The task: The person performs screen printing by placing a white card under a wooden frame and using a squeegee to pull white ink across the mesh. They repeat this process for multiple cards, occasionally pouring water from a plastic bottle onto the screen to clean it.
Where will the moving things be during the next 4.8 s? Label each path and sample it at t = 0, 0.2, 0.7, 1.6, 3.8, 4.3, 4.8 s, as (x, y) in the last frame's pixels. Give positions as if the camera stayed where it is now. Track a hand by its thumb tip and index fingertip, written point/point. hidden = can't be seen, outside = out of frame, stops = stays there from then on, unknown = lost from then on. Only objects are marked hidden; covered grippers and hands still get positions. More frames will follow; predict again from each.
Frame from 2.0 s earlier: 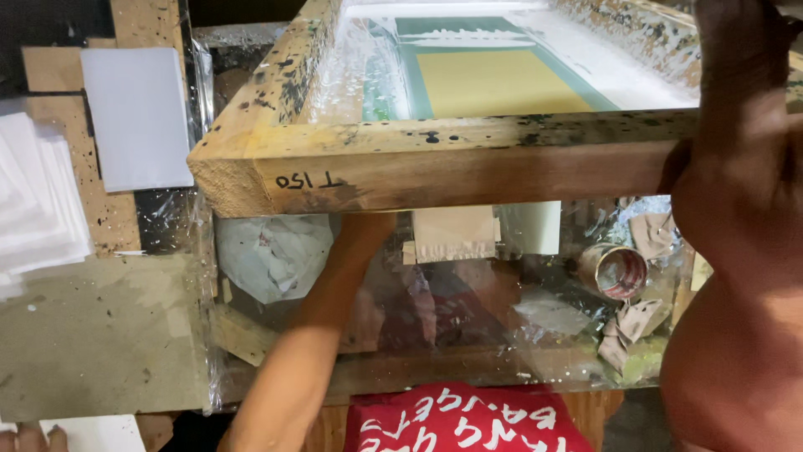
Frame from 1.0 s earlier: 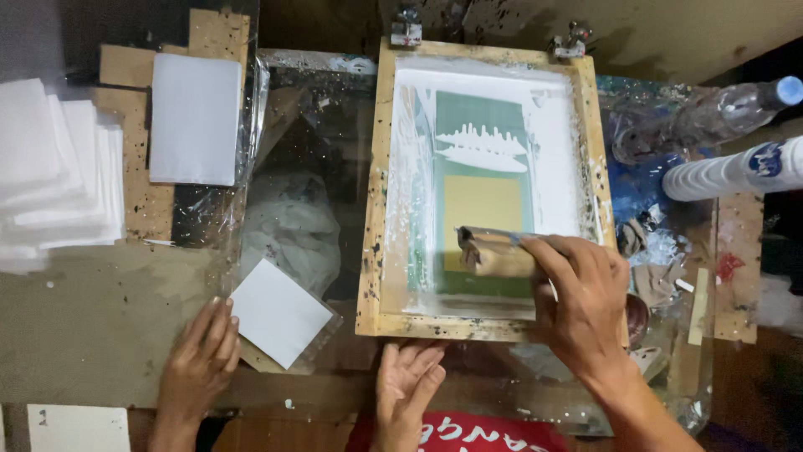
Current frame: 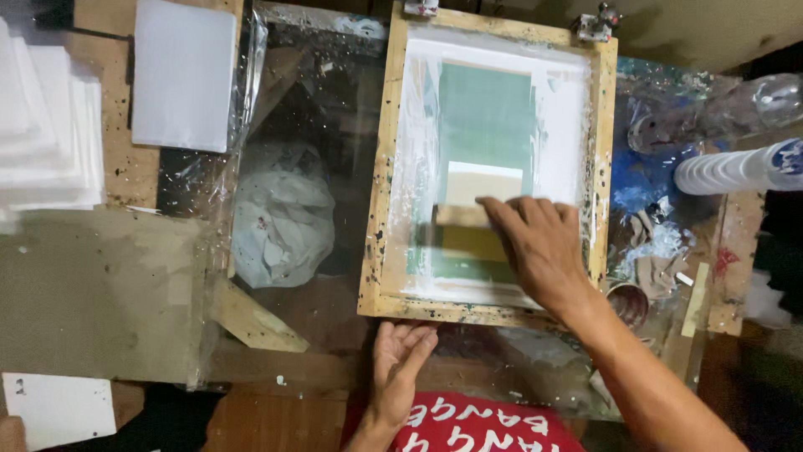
wooden screen printing frame: (492, 166) (490, 163) (491, 166) (489, 169) (531, 58) (544, 68) (569, 88)
wooden squeegee: (489, 218) (489, 280) (489, 207) (479, 248) hidden hidden hidden
white card in clear sleeve: hidden hidden hidden hidden (472, 212) (466, 229) (467, 241)
left hand: (431, 344)/(414, 340) (433, 340)/(418, 329) (436, 342)/(410, 345) (427, 322)/(420, 324) (453, 174)/(439, 173) (419, 130)/(454, 131) (436, 194)/(439, 205)
right hand: (503, 231)/(486, 209) (481, 311)/(484, 270) (501, 218)/(486, 190) (500, 267)/(472, 233) outside/(800, 198) unknown

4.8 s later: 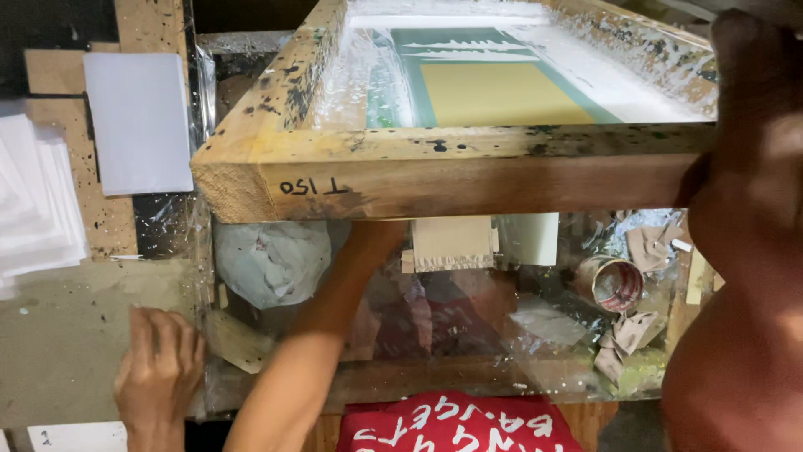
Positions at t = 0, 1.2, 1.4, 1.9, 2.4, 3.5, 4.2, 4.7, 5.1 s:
wooden screen printing frame: (496, 82) (457, 169) (451, 172) (453, 161) (454, 167) (452, 163) (445, 165) (452, 168) (448, 173)
wooden squeegee: hidden (485, 123) (450, 35) (457, 197) (462, 289) (456, 249) (463, 237) (453, 180) (450, 151)
white card in clear sleeve: (452, 239) (255, 317) (255, 317) hidden hidden hidden hidden hidden hidden
left hand: (408, 198)/(413, 209) (425, 355)/(396, 354) (421, 337)/(397, 330) (423, 348)/(405, 337) (427, 348)/(395, 353) (413, 326)/(406, 337) (411, 326)/(406, 332) (422, 321)/(417, 328) (417, 338)/(397, 355)
right hand: (714, 100)/(740, 28) (497, 137)/(484, 118) (465, 56)/(447, 33) (467, 207)/(454, 190) (460, 311)/(457, 276) (477, 262)/(444, 237) (478, 263)/(450, 227) (471, 207)/(444, 172) (468, 174)/(445, 140)

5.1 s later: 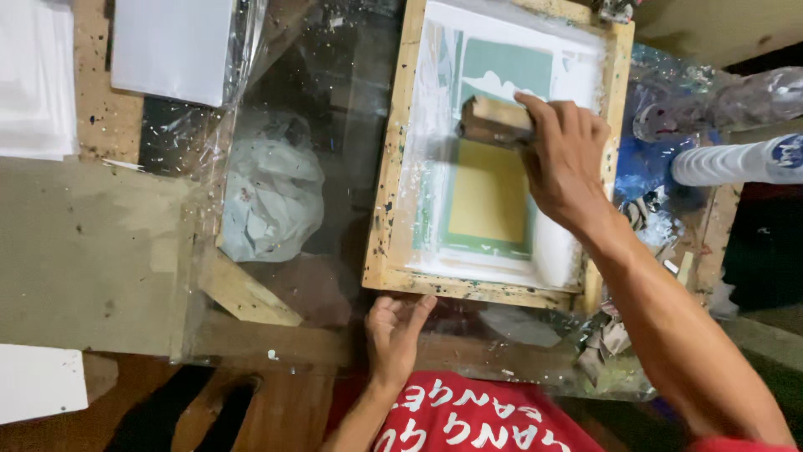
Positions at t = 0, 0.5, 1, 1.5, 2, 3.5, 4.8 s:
wooden screen printing frame: (499, 148) (577, 81) (681, 45) (727, 49) (730, 48) (764, 88) (501, 152)
wooden squeegee: (519, 123) (801, 46) outside outside outside outside (556, 169)
white card in clear sleeve: hidden (496, 217) (476, 198) (468, 208) (458, 212) (296, 232) (43, 317)
left hand: (432, 306)/(409, 319) (488, 190)/(479, 178) (439, 132)/(436, 155) (444, 120)/(448, 116) (423, 133)/(420, 122) (361, 240)/(339, 211) (435, 326)/(407, 318)
right hand: (528, 151)/(520, 110) outside outside outside outside outside (571, 191)/(563, 158)

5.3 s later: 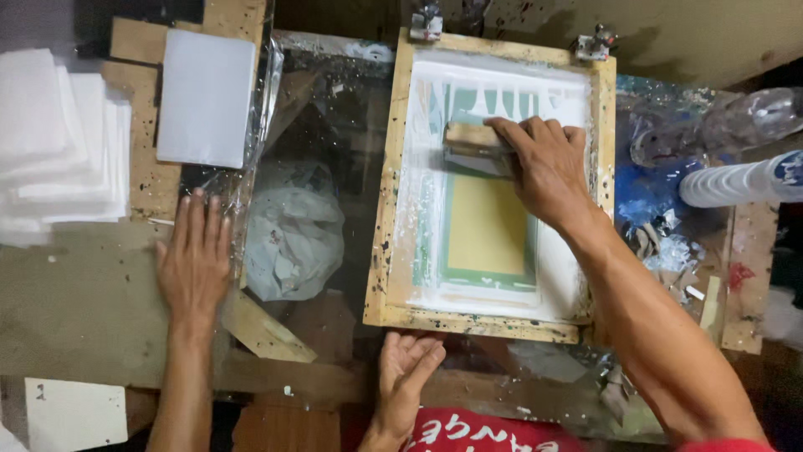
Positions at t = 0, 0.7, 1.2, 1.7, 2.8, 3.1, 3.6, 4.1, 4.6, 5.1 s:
wooden screen printing frame: (494, 186) (498, 185) (493, 190) (494, 187) (494, 186) (498, 183) (517, 186) (617, 97) (667, 93) (614, 101)
wooden squeegee: (499, 141) (498, 283) (494, 184) (487, 265) (490, 268) (496, 199) (548, 223) outside outside outside
white card in clear sleeve: hidden hidden hidden hidden hidden hidden hidden (491, 223) (475, 235) (469, 247)
left hand: (442, 352)/(419, 348) (444, 356)/(414, 359) (433, 339)/(424, 332) (432, 333)/(422, 341) (434, 332)/(423, 338) (438, 334)/(429, 332) (446, 363)/(415, 354) (460, 183)/(454, 186) (431, 178)/(423, 188) (413, 175)/(399, 158)
right hand: (515, 155)/(491, 134) (513, 293)/(492, 264) (512, 206)/(493, 171) (502, 280)/(480, 247) (509, 289)/(483, 255) (509, 230)/(489, 187) (577, 246)/(564, 207) outside outside outside

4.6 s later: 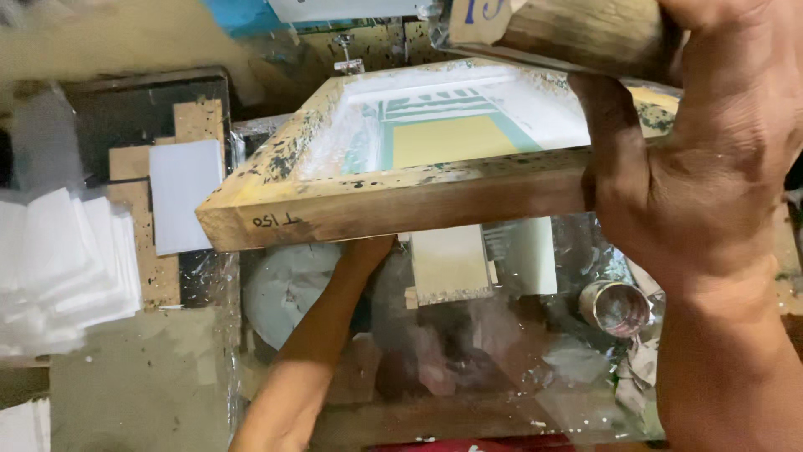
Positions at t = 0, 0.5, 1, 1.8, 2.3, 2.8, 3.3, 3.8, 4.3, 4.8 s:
wooden screen printing frame: (452, 136) (432, 146) (443, 144) (450, 152) (443, 183) (452, 224) (440, 221) stops
wooden squeegee: (577, 35) (601, 60) (582, 52) (571, 64) (553, 191) (474, 239) (428, 158) (459, 322) (438, 200) (448, 296)
white card in clear sleeve: (449, 261) (454, 272) (453, 276) (450, 271) (280, 352) (280, 352) (280, 352) hidden hidden hidden
left hand: (392, 220)/(385, 231) (383, 219)/(367, 207) (364, 213)/(371, 204) (410, 237)/(419, 215) (226, 334)/(212, 315) (439, 400)/(413, 380) (430, 382)/(413, 370) (433, 388)/(407, 397) (432, 383)/(415, 383) (420, 366)/(419, 371)
right hand: (602, 66)/(647, 16) (604, 89)/(646, 24) (601, 97)/(644, 35) (588, 100)/(637, 43) (581, 220)/(601, 172) (495, 254)/(477, 226) (445, 175)/(420, 156) (475, 333)/(450, 308) (448, 211)/(430, 187) (468, 308)/(438, 279)

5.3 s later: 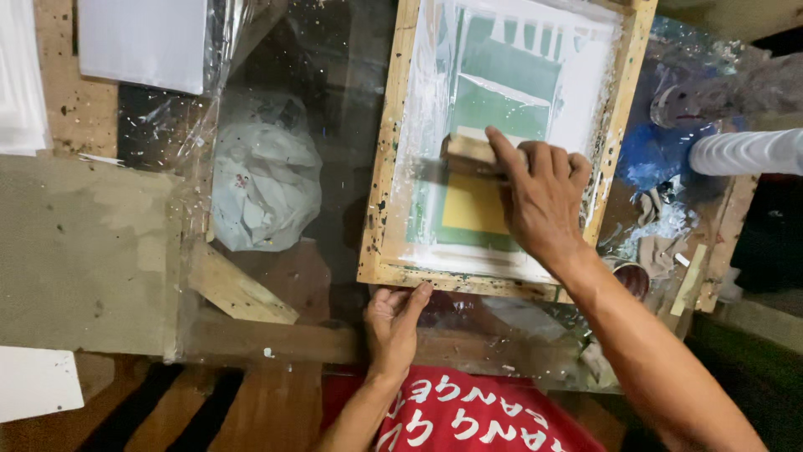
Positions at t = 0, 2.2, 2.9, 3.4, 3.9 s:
wooden screen printing frame: (499, 136) (672, 85) (719, 95) (739, 74) (762, 51)
wooden squeegee: (499, 156) outside outside outside outside
left hand: (428, 293)/(419, 298) outside outside (231, 374)/(197, 390) (417, 147)/(411, 172)
right hand: (515, 182)/(499, 137) outside outside unknown

